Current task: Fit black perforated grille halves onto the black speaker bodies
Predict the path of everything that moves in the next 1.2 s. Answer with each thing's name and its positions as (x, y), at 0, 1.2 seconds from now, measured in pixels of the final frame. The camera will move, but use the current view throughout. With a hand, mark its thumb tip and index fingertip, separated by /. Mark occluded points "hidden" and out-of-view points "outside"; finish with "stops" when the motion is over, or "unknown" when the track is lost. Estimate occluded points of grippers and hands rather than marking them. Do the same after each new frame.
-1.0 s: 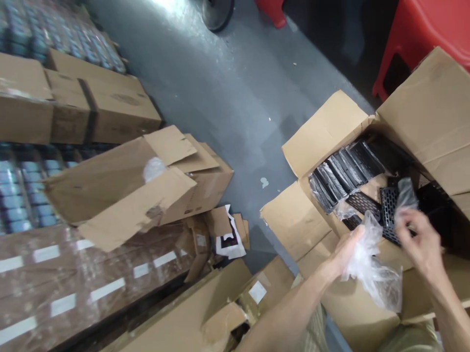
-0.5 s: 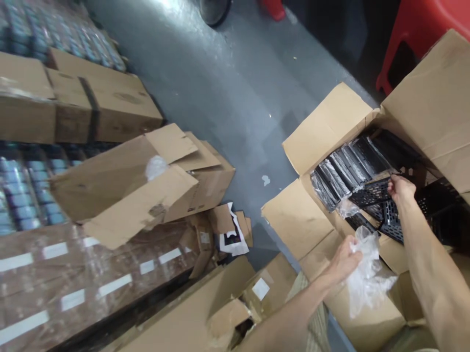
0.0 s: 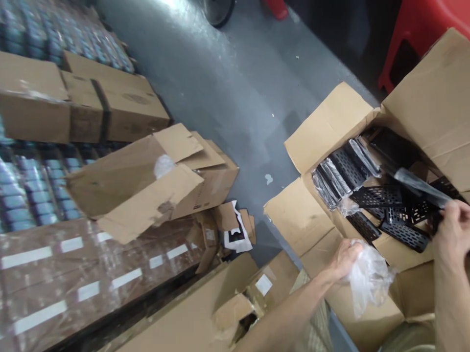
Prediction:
right hand: (449, 204)/(450, 204) (382, 175)/(381, 175)

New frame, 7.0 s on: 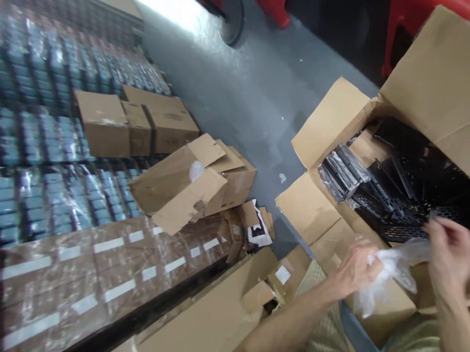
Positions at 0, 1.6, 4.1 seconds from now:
bunch of crumpled clear plastic bags: (383, 274) (350, 261) (346, 250)
left hand: (379, 264)/(377, 271) (351, 259)/(343, 257) (343, 245)/(334, 244)

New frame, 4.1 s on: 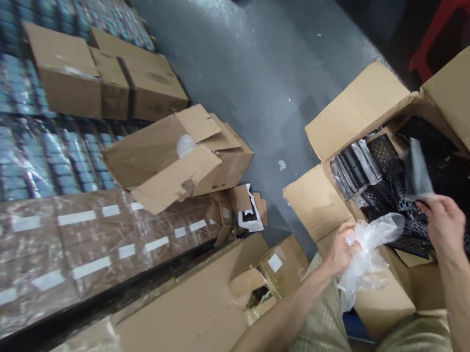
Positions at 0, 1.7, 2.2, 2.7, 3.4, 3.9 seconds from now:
bunch of crumpled clear plastic bags: (365, 254) (374, 278) (364, 263) (387, 253) (339, 256) (336, 271)
clear plastic sleeve: hidden (372, 158) (381, 160) outside hidden hidden
left hand: (361, 248)/(350, 246) (381, 288)/(374, 286) (360, 261)/(348, 264) (379, 253)/(386, 240) (335, 246)/(325, 253) (331, 255)/(322, 264)
right hand: (427, 197)/(427, 201) (371, 146)/(368, 143) (395, 157)/(394, 159) outside (339, 156)/(345, 161) unknown

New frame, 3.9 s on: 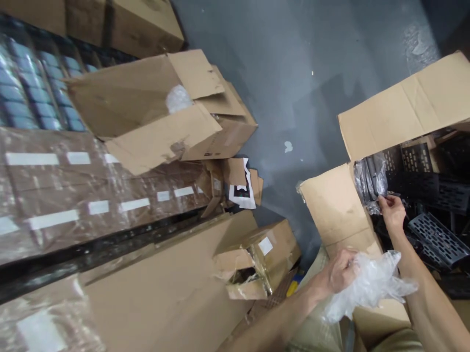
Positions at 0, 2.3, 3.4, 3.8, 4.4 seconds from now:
bunch of crumpled clear plastic bags: (369, 284) (356, 283) (352, 286) (356, 288) hidden
clear plastic sleeve: hidden hidden (371, 184) (370, 182) (399, 225)
left hand: (364, 265)/(351, 272) (362, 269)/(352, 276) (351, 275)/(344, 273) (353, 275)/(348, 274) unknown

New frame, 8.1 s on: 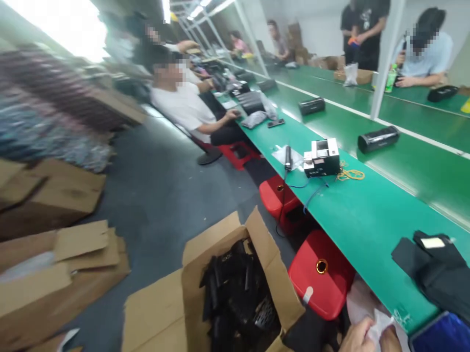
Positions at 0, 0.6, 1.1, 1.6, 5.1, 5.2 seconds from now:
black perforated grille half: hidden hidden (206, 344) (228, 339) outside outside
left hand: (379, 336)/(378, 332) (392, 350)/(391, 333) outside/(218, 343) (223, 342)/(230, 339) outside outside

